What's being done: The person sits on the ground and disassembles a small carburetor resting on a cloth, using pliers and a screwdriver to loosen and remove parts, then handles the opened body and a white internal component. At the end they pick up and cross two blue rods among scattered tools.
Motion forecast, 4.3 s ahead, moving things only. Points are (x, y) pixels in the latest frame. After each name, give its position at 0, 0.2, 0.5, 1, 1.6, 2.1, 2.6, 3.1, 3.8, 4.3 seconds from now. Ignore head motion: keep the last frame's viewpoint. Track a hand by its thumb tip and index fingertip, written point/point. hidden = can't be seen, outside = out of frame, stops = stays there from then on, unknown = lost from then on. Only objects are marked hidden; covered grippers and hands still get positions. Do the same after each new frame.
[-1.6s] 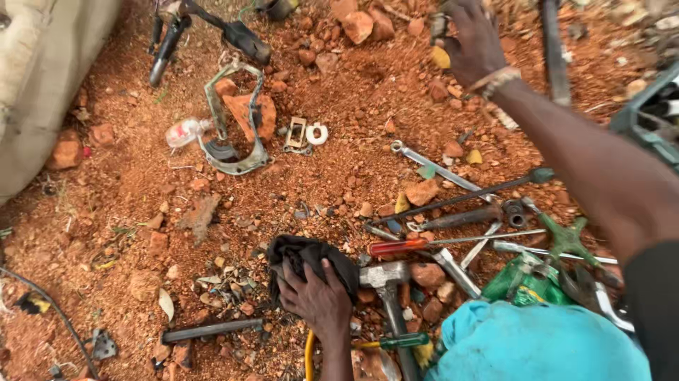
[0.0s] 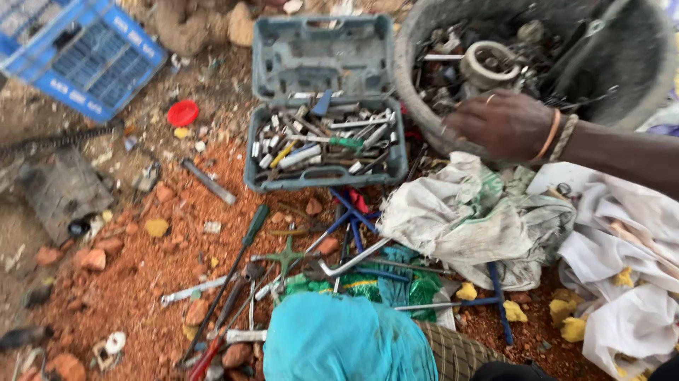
yellow-handled pliers: hidden (298, 222) (298, 222) (298, 222) (298, 222) (298, 222) (298, 222) (293, 216) (282, 264) (289, 266)
right hand: (467, 146)/(447, 126) (464, 162)/(442, 158) (432, 133)/(411, 118) outside (207, 375)/(189, 377) (267, 268)/(257, 258) (316, 140)/(307, 139) (309, 228)/(308, 221) (313, 260)/(288, 248) (310, 265)/(304, 251)

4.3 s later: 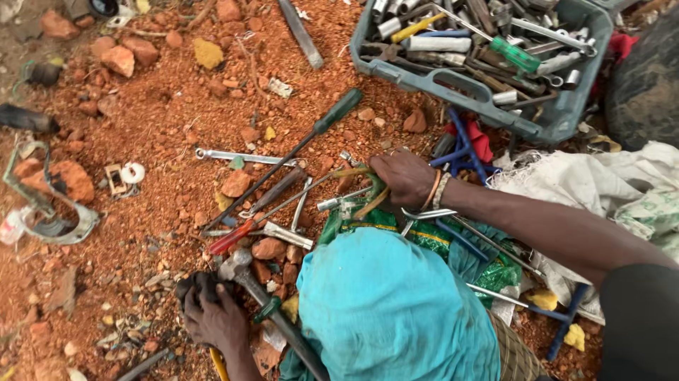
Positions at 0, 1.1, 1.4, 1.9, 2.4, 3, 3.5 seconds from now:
black cloth: (199, 288) (201, 290) (198, 291) (198, 287) (199, 290) (209, 303) (231, 329)
yellow-handled pliers: (366, 188) (465, 41) (475, 52) stops
green cross socket wrench: (377, 190) (477, 30) (483, 34) stops
blue T-handle wrench: (465, 148) (576, 49) (576, 54) (583, 26) (623, 61) outside (357, 212)
left hand: (218, 279)/(202, 284) (217, 285)/(203, 289) (217, 285)/(203, 289) (218, 281)/(201, 287) (218, 280)/(203, 286) (221, 264)/(171, 265) (369, 183)/(379, 165)
right hand: (376, 191)/(379, 173) (458, 83)/(469, 79) (463, 176)/(456, 157) (544, 54)/(552, 16) (632, 28)/(655, 10) (667, 188)/(627, 157) (452, 175)/(448, 143)

